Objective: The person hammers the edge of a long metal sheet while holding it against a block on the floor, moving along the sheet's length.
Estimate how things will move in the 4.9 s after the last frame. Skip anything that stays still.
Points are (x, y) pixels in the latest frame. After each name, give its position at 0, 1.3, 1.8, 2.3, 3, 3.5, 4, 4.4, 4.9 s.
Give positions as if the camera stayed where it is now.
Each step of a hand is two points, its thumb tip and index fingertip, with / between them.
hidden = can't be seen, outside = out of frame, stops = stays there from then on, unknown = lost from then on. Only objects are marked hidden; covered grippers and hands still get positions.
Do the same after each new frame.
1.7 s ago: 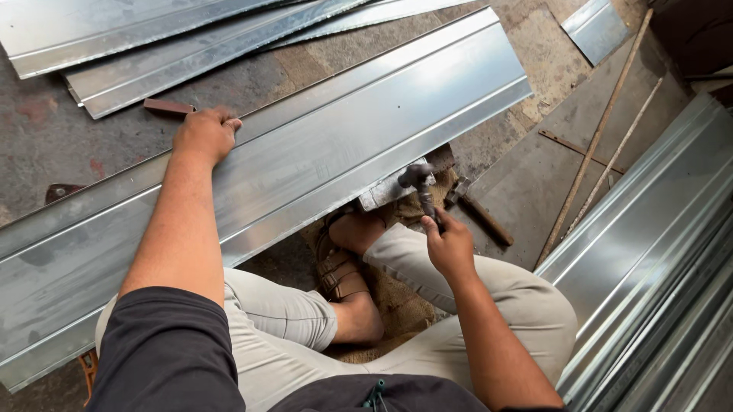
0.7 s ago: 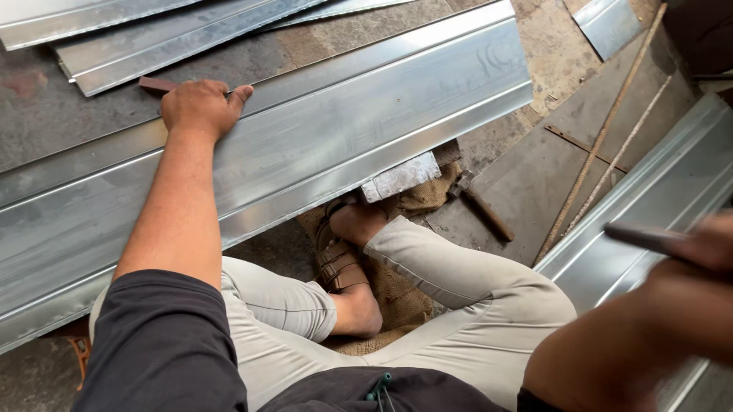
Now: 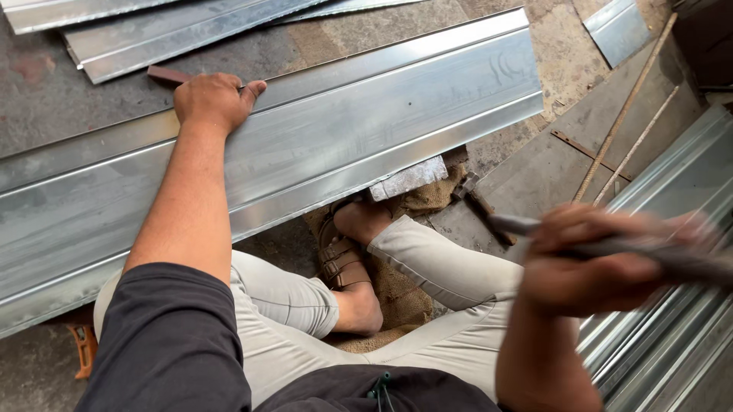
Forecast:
long galvanized metal sheet: (273, 158) (272, 153) (268, 157) (260, 160) (256, 158) (249, 167) (246, 171) (245, 171) (241, 180)
ball-peen hammer: (647, 254) (494, 213) (650, 283) (709, 255) (536, 213) (675, 267) (713, 231) (479, 158) (447, 183)
left hand: (265, 85)/(235, 102) (258, 87)/(229, 99) (255, 90)/(223, 103) (246, 98)/(216, 102) (230, 93)/(199, 107) (227, 106)/(199, 121) (220, 109)/(191, 118) (216, 112)/(188, 120) (207, 116)/(179, 126)
right hand: (539, 223)/(556, 200) (466, 215)/(465, 208) (512, 213)/(519, 195) (611, 241)/(628, 217) (484, 210)/(497, 192) (550, 221)/(571, 204) (602, 229)/(634, 204) (478, 202)/(492, 184) (450, 211)/(457, 199)

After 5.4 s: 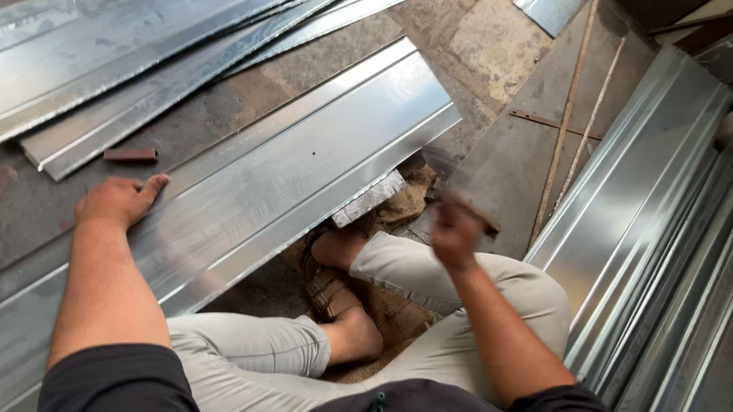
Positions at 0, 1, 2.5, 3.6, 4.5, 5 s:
long galvanized metal sheet: (220, 217) (234, 214) (231, 221) (229, 220) (224, 225) (222, 222)
ball-peen hammer: (454, 189) (368, 207) (542, 214) (515, 188) (378, 190) (379, 204)
left hand: (167, 181)/(147, 198) (206, 153)/(182, 174) (193, 161)/(172, 181) (187, 166)/(162, 185) (176, 178)/(154, 193) (170, 177)/(147, 193)
right hand: (453, 199)/(447, 198) (390, 229)/(390, 209) (437, 234)/(452, 210) (460, 229)/(468, 199) (396, 221)/(398, 203) (392, 233)/(392, 216)

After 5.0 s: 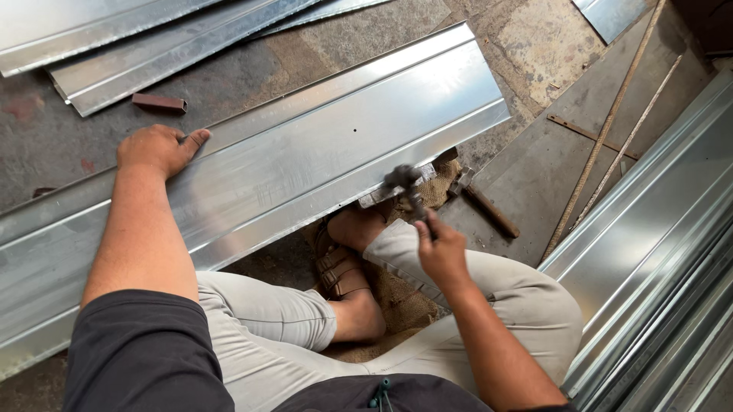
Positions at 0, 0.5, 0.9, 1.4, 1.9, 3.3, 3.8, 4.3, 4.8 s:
long galvanized metal sheet: (252, 187) (253, 189) (255, 186) (250, 187) (246, 189) (240, 198) (240, 198) (232, 200) (229, 203)
ball-peen hammer: (411, 193) (442, 189) (555, 167) (483, 163) (456, 158) (468, 213) (526, 223) (534, 194) (411, 197)
left hand: (209, 134)/(184, 146) (232, 132)/(208, 130) (243, 119)/(222, 134) (232, 122)/(212, 136) (224, 126)/(204, 139) (235, 125)/(217, 140) (230, 127)/(210, 141) (225, 128)/(204, 141) (242, 129)/(221, 129)
right hand: (419, 225)/(422, 208) (438, 219)/(444, 204) (511, 228)/(526, 204) (469, 219)/(481, 196) (450, 211)/(459, 191) (437, 229)/(442, 213) (459, 231)/(467, 213) (494, 224)/(495, 198) (416, 226)/(422, 217)

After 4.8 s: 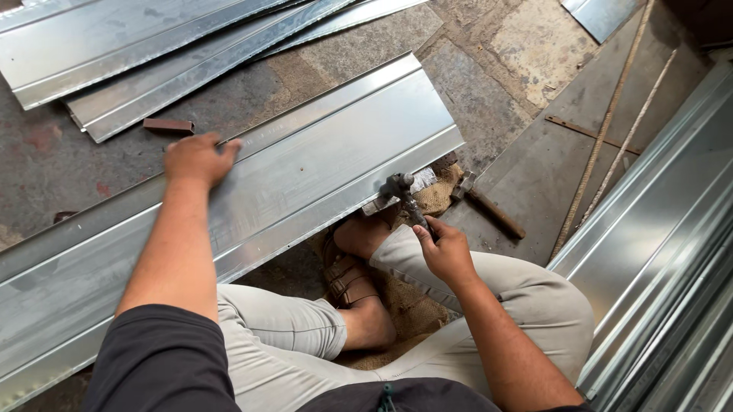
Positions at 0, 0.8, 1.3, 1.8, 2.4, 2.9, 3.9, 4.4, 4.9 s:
long galvanized metal sheet: (231, 215) (241, 212) (238, 215) (232, 214) (232, 218) (226, 221) (219, 225) (219, 216) (219, 219)
ball-peen hammer: (408, 199) (494, 212) (647, 265) (654, 211) (659, 224) (548, 135) (420, 191) (413, 195) (455, 193)
left hand: (240, 142)/(220, 144) (252, 130)/(234, 143) (245, 132)/(227, 145) (238, 134)/(220, 147) (234, 143)/(215, 154) (223, 148)/(203, 161) (205, 160)/(183, 167) (197, 160)/(172, 162) (199, 159)/(175, 165)
right hand: (415, 228)/(421, 219) (452, 228)/(452, 214) (561, 248)/(537, 213) (600, 233)/(599, 199) (587, 231)/(591, 193) (531, 210)/(535, 180) (433, 220)/(438, 209) (433, 220)/(433, 213) (458, 212)/(451, 205)

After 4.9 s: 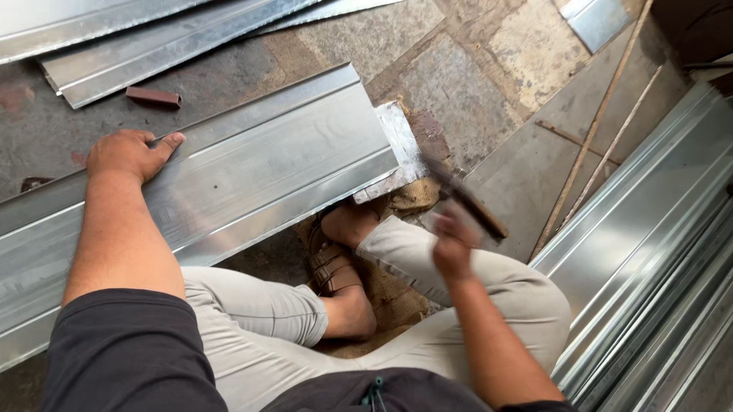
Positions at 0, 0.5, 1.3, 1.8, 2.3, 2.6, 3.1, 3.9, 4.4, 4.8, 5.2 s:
long galvanized metal sheet: (199, 203) (197, 207) (239, 187) (228, 191) (228, 196) (225, 193) (221, 195) (215, 195) (210, 200) (202, 198) (196, 209)
ball-peen hammer: (447, 195) (416, 183) (628, 229) (427, 160) (407, 185) (578, 232) (509, 183) (421, 205) (523, 237) (487, 153) (405, 187)
left hand: (182, 138)/(154, 142) (182, 140)/(153, 142) (262, 99)/(234, 125) (251, 103)/(223, 119) (251, 107)/(221, 125) (244, 107)/(215, 121) (239, 111)/(211, 130) (227, 115)/(199, 126) (224, 117)/(196, 126) (221, 116)/(191, 126) (218, 123)/(187, 125)
right hand: (449, 214)/(442, 206) (424, 208)/(425, 206) (646, 250)/(626, 210) (430, 212)/(428, 211) (418, 220)/(416, 220) (494, 244)/(482, 229) (486, 239)/(475, 217) (431, 237)/(423, 223) (474, 245)/(469, 229) (477, 219)/(472, 202) (420, 221)/(421, 215)

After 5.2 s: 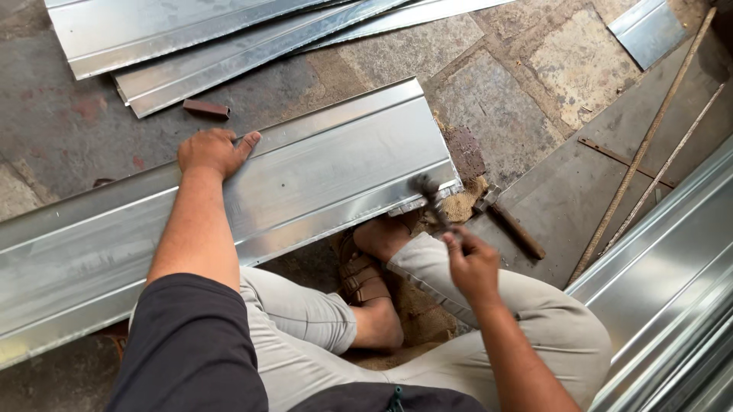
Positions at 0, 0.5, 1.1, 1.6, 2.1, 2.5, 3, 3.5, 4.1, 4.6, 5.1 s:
long galvanized metal sheet: (236, 213) (232, 213) (227, 212) (218, 215) (215, 213) (217, 225) (219, 222) (216, 221) stops
ball-peen hammer: (433, 200) (426, 214) (435, 207) (423, 209) (454, 219) (435, 200) (443, 215) (497, 234) (472, 226) (496, 215) (428, 202)
left hand: (260, 135)/(233, 136) (253, 138)/(226, 138) (247, 138)/(219, 139) (231, 145)/(209, 145) (227, 145)/(204, 145) (296, 146)/(264, 128) (289, 149)/(256, 132) (286, 146)/(252, 130) stops
right hand: (447, 235)/(449, 229) (445, 245)/(446, 236) (451, 242)/(451, 232) (446, 244)/(447, 232) (461, 252)/(463, 235) (453, 237)/(452, 228) (444, 253)/(449, 240) (464, 254)/(463, 237) (469, 249)/(466, 235) (488, 247)/(484, 229) (441, 235)/(446, 227)

